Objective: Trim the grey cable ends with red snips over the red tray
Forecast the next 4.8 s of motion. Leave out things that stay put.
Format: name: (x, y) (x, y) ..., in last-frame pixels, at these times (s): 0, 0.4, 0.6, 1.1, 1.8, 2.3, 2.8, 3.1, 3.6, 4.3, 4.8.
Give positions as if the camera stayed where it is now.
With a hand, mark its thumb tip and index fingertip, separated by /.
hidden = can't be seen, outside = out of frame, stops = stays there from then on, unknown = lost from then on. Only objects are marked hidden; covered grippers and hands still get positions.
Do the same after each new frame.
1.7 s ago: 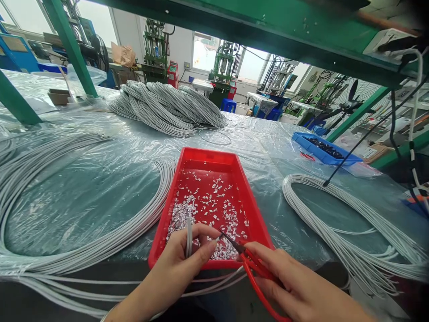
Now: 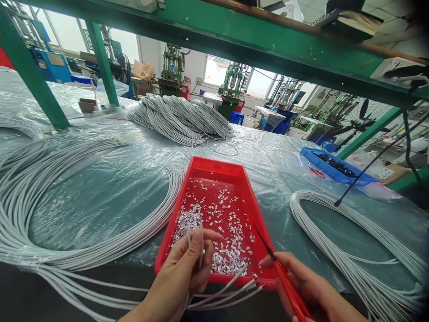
red-handled snips: hidden (254, 286) (251, 286) (252, 289) (257, 257) (256, 250) (262, 256) (256, 251) (243, 252) (246, 271) (252, 269)
bundle of grey cables: (196, 249) (195, 256) (195, 256) (202, 259) (211, 258) (221, 267) (206, 259) (204, 256) (214, 268) (199, 246) (199, 244)
left hand: (205, 230)/(220, 238) (222, 254)/(224, 258) (222, 257)/(224, 260) (223, 256)/(222, 278) (230, 263)/(225, 275) (232, 270)/(225, 283) (224, 256)/(222, 263) (224, 257)/(220, 260) (229, 268)/(223, 294) (221, 242)/(219, 244) (224, 240)/(223, 242)

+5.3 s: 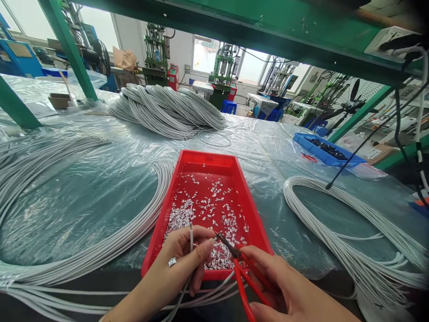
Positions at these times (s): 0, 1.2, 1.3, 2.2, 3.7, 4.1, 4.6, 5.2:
red-handled snips: (243, 267) (250, 247) (213, 274) (248, 235) (238, 251) (238, 258) (228, 217) (234, 259)
bundle of grey cables: (192, 241) (201, 241) (201, 238) (192, 239) (215, 284) (210, 266) (199, 243) (192, 240)
left hand: (215, 236)/(215, 239) (223, 243)/(224, 239) (220, 248)/(222, 241) (195, 235)/(209, 235) (223, 284)/(216, 298) (223, 270)/(203, 275) (209, 244)/(208, 236) (204, 236)/(206, 233)
right hand: (250, 309)/(232, 255) (229, 266)/(228, 242) (204, 274)/(203, 250) (234, 240)/(231, 219) (212, 266)/(225, 275) (206, 268)/(233, 272) (225, 232)/(219, 215) (232, 285)/(225, 240)

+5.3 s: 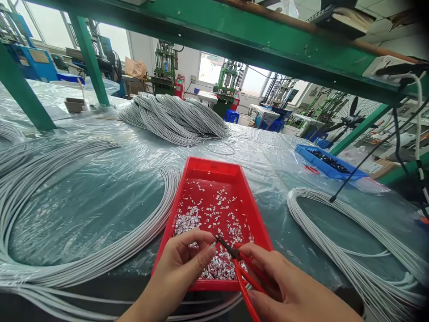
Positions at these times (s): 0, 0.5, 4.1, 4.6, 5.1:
red-handled snips: (243, 268) (248, 260) hidden hidden outside
bundle of grey cables: (204, 248) (205, 247) (201, 267) (205, 273) (206, 267)
left hand: (216, 244)/(216, 242) (215, 240)/(214, 238) (230, 277)/(222, 272) (235, 292)/(223, 285) (237, 290)/(227, 288)
right hand: (244, 293)/(233, 251) (246, 267)/(234, 238) unknown

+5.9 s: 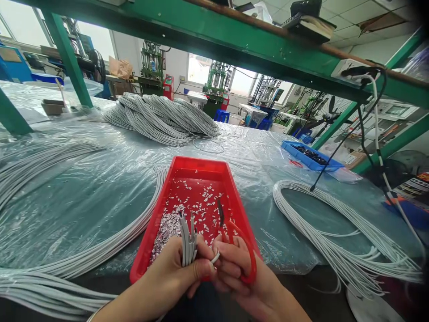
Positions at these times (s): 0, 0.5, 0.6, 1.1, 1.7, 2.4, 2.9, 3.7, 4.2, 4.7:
red-handled snips: (233, 237) (235, 243) (230, 238) (236, 229) (238, 264) (240, 257) (238, 262) (253, 248) (243, 263) (234, 278)
bundle of grey cables: (189, 244) (191, 242) (191, 243) (184, 231) (186, 234) (187, 231) (188, 232) (183, 236) stops
left hand: (218, 259)/(211, 264) (219, 261)/(208, 264) (218, 262)/(208, 267) (207, 239)/(204, 237) (210, 242)/(206, 241) (209, 237)/(207, 237) (211, 240)/(205, 240) (206, 248)/(205, 257) (209, 253)/(197, 255) (204, 257)/(197, 257)
right hand: (216, 239)/(221, 258) (209, 245)/(218, 259) (211, 235)/(218, 261) (228, 238)/(222, 216) (244, 287)/(228, 252) (246, 284)/(231, 241) (242, 280)/(227, 257) (247, 254)/(232, 236) unknown

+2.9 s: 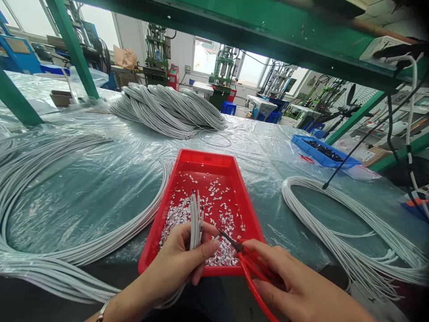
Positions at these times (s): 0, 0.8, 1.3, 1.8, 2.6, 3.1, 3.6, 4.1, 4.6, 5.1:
red-handled snips: (248, 261) (265, 248) (254, 262) (244, 277) (249, 254) (243, 248) (234, 227) (244, 238) (236, 229) (245, 235)
left hand: (220, 237)/(214, 237) (215, 246)/(214, 255) (219, 251)/(206, 252) (214, 256)/(205, 254) (215, 253)/(210, 256) (215, 249)/(209, 245) (211, 235)/(206, 238) (212, 237)/(209, 245) (219, 250)/(212, 251) (217, 245)/(209, 249)
right hand: (253, 280)/(236, 255) (260, 255)/(241, 234) unknown

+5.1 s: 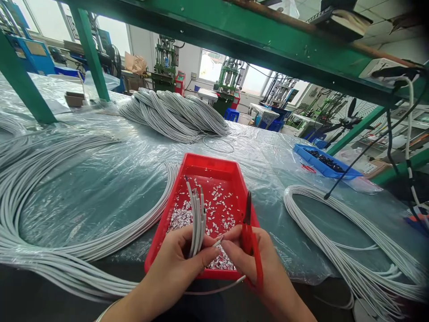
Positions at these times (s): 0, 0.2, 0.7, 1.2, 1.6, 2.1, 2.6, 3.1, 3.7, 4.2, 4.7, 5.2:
red-handled snips: (249, 238) (247, 244) (247, 256) (240, 265) (250, 235) (242, 224) (244, 223) (246, 222) (243, 235) (258, 243) (238, 276) (237, 279)
left hand: (222, 247)/(214, 251) (222, 246)/(214, 251) (211, 237)/(209, 240) (216, 242)/(211, 242) (215, 241)/(212, 244) (216, 243)/(209, 247) unknown
right hand: (217, 244)/(222, 249) (214, 250)/(226, 251) (239, 274)/(237, 228) (240, 273)/(236, 250) (226, 244)/(237, 228) (220, 236)/(230, 217) unknown

